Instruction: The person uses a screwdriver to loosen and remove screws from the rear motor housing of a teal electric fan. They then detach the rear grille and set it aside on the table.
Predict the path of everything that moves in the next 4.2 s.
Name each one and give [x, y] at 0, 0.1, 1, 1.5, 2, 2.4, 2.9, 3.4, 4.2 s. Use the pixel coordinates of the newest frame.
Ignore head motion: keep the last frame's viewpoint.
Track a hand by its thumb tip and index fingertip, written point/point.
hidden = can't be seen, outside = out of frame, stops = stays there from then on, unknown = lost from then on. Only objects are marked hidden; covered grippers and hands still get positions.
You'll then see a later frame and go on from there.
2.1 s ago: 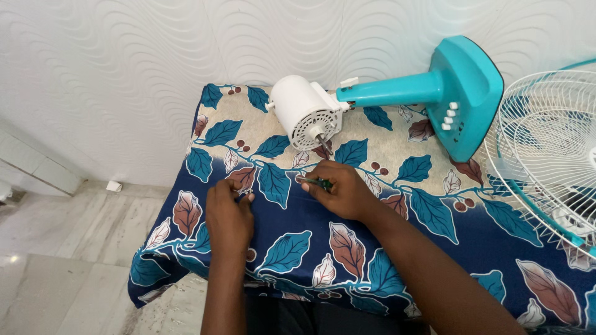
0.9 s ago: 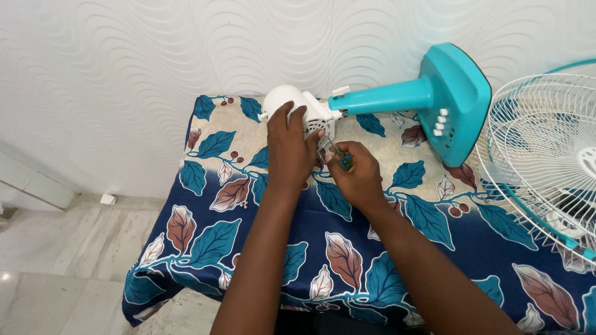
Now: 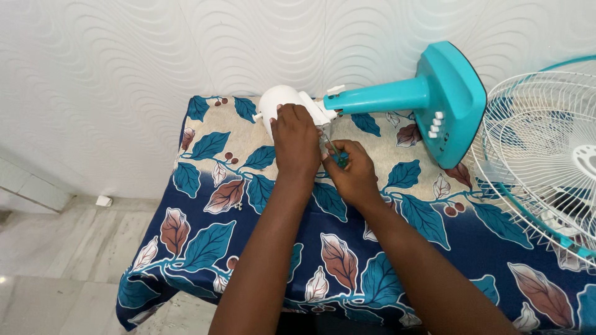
green-handled screwdriver: [336, 153] [336, 152] [339, 150] [338, 150] [337, 151] [338, 149] [342, 148] [343, 144] [345, 141]
round white vented motor cover: [323, 133] [323, 133] [308, 139] [309, 138] [310, 135] [308, 134] [310, 140] [311, 140] [312, 146]
left hand: [317, 133]/[300, 113] [318, 130]/[301, 113] [302, 139]/[278, 137] [301, 132]/[278, 150] [297, 127]/[278, 153] [300, 132]/[280, 149] [303, 133]/[283, 147] [305, 133]/[284, 146] [290, 133]/[266, 133]
right hand: [324, 158]/[328, 146] [325, 157]/[330, 147] [317, 163]/[332, 127] [312, 169]/[333, 126] [315, 163]/[325, 143] [314, 163]/[329, 144] [311, 169]/[331, 128] [314, 171]/[334, 121] [330, 144]/[328, 133]

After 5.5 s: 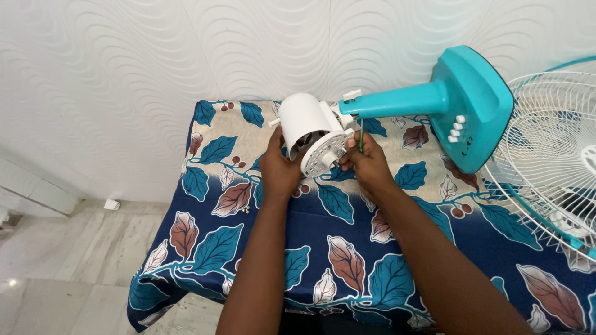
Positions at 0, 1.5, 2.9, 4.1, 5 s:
green-handled screwdriver: [361, 138] hidden [444, 141] [498, 198] [366, 159]
round white vented motor cover: [327, 154] [362, 147] [429, 182] [557, 173] [548, 178]
white motor housing: [305, 121] [298, 120] [285, 123] stops
teal fan body: [443, 100] [432, 100] [412, 93] stops
left hand: [312, 147]/[282, 125] [279, 146]/[272, 131] [397, 210]/[393, 169] [504, 177]/[536, 158] [341, 142]/[343, 130]
right hand: [348, 139]/[344, 142] [390, 136]/[383, 143] [455, 145]/[431, 154] [551, 201]/[509, 181] [365, 150]/[354, 155]

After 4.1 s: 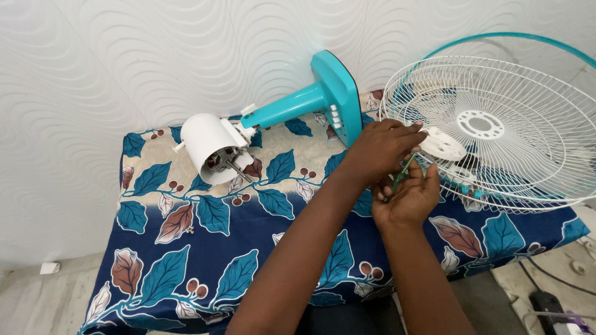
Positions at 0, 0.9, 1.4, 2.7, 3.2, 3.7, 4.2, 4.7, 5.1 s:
green-handled screwdriver: [402, 173] [294, 162] [249, 149] [245, 162] [250, 161] stops
left hand: [406, 155]/[423, 134] [263, 151]/[262, 140] [209, 155]/[197, 148] [206, 148]/[188, 149] [210, 147]/[185, 148] [206, 146]/[176, 144] [206, 146]/[167, 144] [199, 144]/[182, 145] [196, 142]/[182, 141]
right hand: [439, 167]/[406, 157] [290, 154]/[282, 160] [251, 160]/[253, 166] [233, 169]/[240, 173] [237, 165]/[240, 167] stops

